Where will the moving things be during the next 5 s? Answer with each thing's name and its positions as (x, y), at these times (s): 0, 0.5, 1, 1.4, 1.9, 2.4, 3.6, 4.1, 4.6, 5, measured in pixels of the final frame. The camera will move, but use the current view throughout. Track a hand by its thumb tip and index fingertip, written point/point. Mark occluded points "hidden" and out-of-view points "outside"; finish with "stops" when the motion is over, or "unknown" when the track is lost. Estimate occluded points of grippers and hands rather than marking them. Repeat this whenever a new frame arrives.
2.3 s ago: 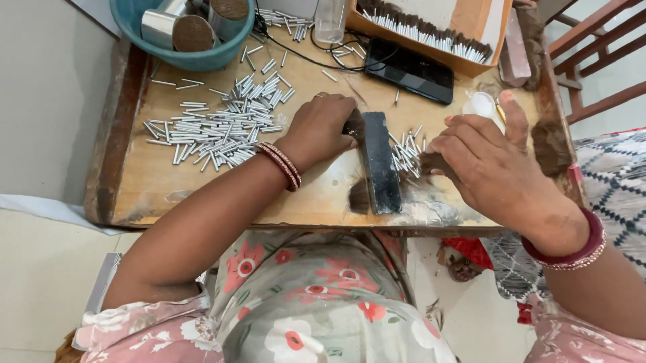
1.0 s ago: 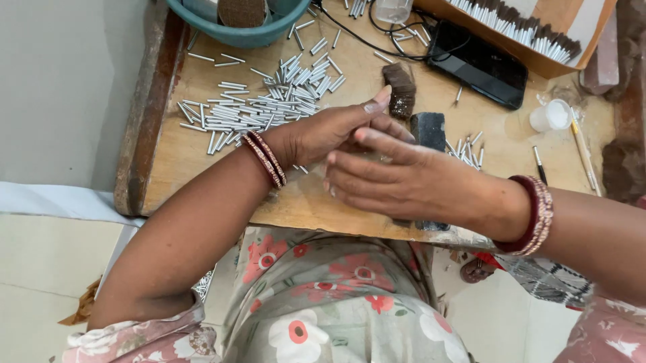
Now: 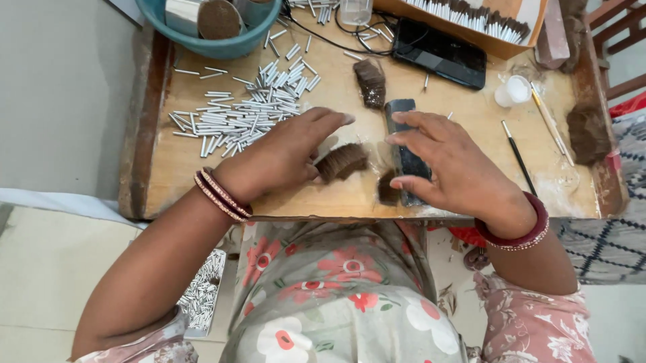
large bundle of brown bristles: (341, 161) (355, 163) (370, 164) (378, 165) (368, 166) (368, 166) (353, 164) (355, 159) (358, 144) (361, 155)
small tuft of brown bristles: (388, 188) (384, 190) (387, 121) (369, 132) (358, 128) (358, 128) (358, 128) hidden hidden hidden
dark rectangular block: (408, 151) (408, 151) (408, 151) (408, 151) (396, 147) (387, 155) (376, 149) (376, 149) (376, 149) (389, 150)
left hand: (318, 179)/(351, 119) (337, 188)/(362, 152) (356, 184)/(369, 146) (368, 191)/(369, 156) (377, 180)/(346, 117) (331, 141)/(336, 108) (356, 180)/(358, 155) (359, 183)/(355, 121) (335, 149)/(344, 117) (339, 152)/(352, 115)
right hand: (396, 182)/(392, 137) (389, 199)/(392, 184) (393, 125)/(395, 116) (383, 130)/(380, 124) (398, 181)/(399, 160) (388, 187)/(390, 164) (375, 181)/(368, 159) (422, 189)/(414, 167) (365, 190)/(360, 176) (379, 203)/(384, 154)

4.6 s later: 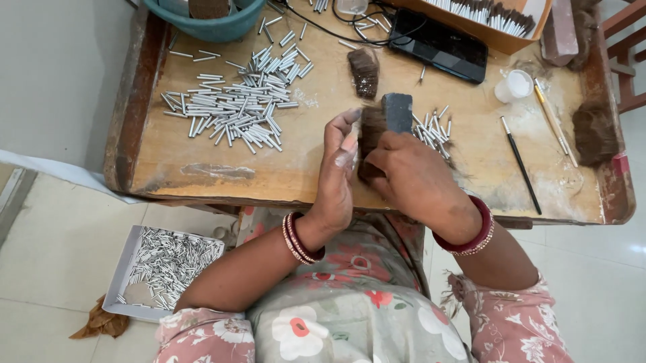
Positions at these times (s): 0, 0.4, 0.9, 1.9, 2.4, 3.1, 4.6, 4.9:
large bundle of brown bristles: (371, 136) (374, 144) (381, 137) (379, 147) (377, 146) (378, 146) (380, 145) (377, 138)
dark rectangular block: (398, 126) (401, 141) stops
left hand: (348, 142)/(358, 113) (353, 143)/(365, 110) (359, 116)/(377, 100) (363, 133)/(363, 124) (364, 131)/(364, 128) (338, 140)/(340, 131) (363, 108)/(373, 91) (369, 116)/(377, 94)
right hand: (377, 184)/(372, 171) (390, 196)/(396, 147) (374, 197)/(378, 151) (385, 134)/(381, 115) (384, 135)/(380, 115) (384, 134)/(380, 116) (398, 162)/(396, 123) (385, 189)/(382, 150)

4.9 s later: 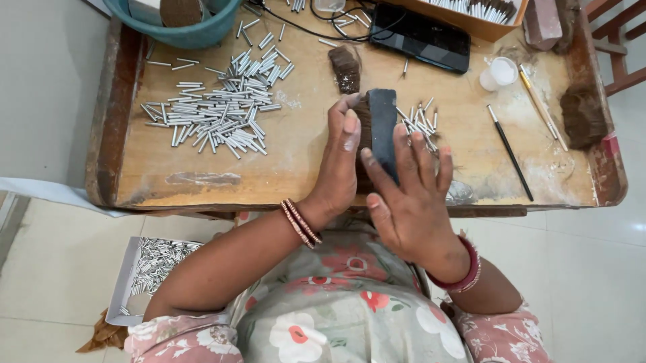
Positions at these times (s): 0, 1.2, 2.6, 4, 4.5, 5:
left hand: (351, 121)/(360, 96) (317, 150)/(308, 123) (337, 165)/(342, 123) (325, 180)/(308, 146) (351, 202)/(347, 191) (365, 210)/(358, 199)
right hand: (372, 193)/(368, 154) (509, 88)/(509, 85) (374, 187)/(380, 183) (361, 193)/(362, 188) (367, 194)/(372, 185) (390, 211)/(402, 202)

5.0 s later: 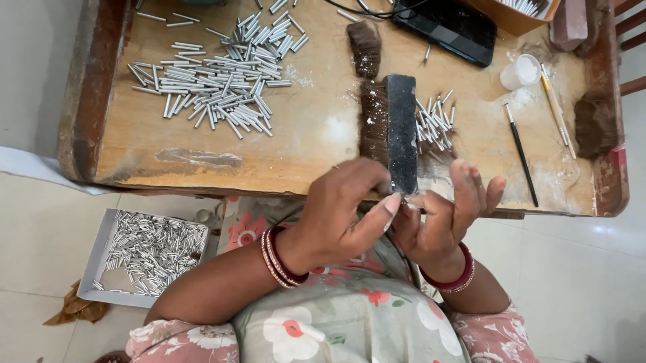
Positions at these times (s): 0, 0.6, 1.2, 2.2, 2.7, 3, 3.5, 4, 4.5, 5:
small silver metal tube: hidden hidden hidden hidden (425, 199) (428, 209) (426, 209) (425, 216) hidden hidden
left hand: (393, 203)/(384, 189) (382, 187)/(375, 193) (403, 204)/(395, 210) (386, 155)/(395, 139) (412, 196)/(415, 193) (413, 202)/(416, 199) (410, 206)/(414, 199) (410, 215)/(417, 207) (376, 206)/(382, 123) (346, 181)/(316, 130)
right hand: (413, 203)/(423, 195) (432, 200)/(431, 195) (403, 198)/(410, 199) (444, 201)/(443, 190) (447, 215)/(447, 205) (448, 216)/(458, 216) (431, 212)/(443, 212) (423, 213)/(436, 208) (409, 195)/(423, 173) (380, 195)/(384, 188)

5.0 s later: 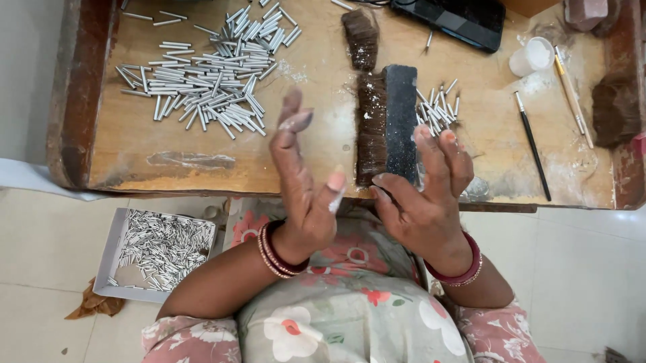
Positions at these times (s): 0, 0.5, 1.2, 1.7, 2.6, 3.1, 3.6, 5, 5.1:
small silver metal tube: hidden hidden hidden hidden (429, 193) (432, 204) (433, 209) hidden hidden
left hand: (339, 173)/(307, 120) (363, 186)/(359, 176) (397, 209)/(388, 211) (366, 148)/(357, 142) (418, 187)/(419, 186) (419, 201)/(422, 196) (415, 205)/(418, 201) (382, 191)/(381, 110) (402, 198)/(377, 121)
right hand: (378, 186)/(381, 179) (380, 179)/(385, 175) (400, 215)/(417, 196) (441, 206)/(445, 198) (457, 210)/(455, 196) (437, 213)/(454, 212) (428, 216)/(454, 202) (405, 193)/(421, 172) (403, 193)/(420, 175)

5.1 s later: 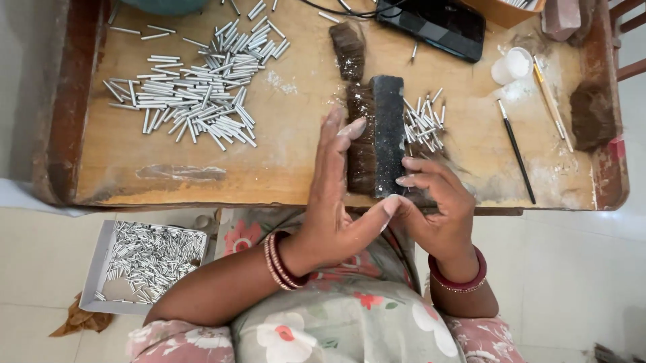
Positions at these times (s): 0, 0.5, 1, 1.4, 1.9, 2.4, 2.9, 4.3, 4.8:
left hand: (388, 201)/(362, 127) (334, 179)/(312, 132) (354, 188)/(349, 176) (368, 203)/(358, 179) (389, 215)/(382, 214) (263, 75)/(264, 69) (251, 52)/(245, 35) (400, 196)/(403, 194) (400, 204)/(402, 195)
right hand: (390, 197)/(405, 179) (362, 183)/(366, 177) (371, 177)/(377, 174) (401, 209)/(413, 201) (392, 213)/(401, 204) (447, 209)/(450, 198) (445, 206)/(449, 198) (429, 216)/(443, 210) (424, 212)/(438, 212)

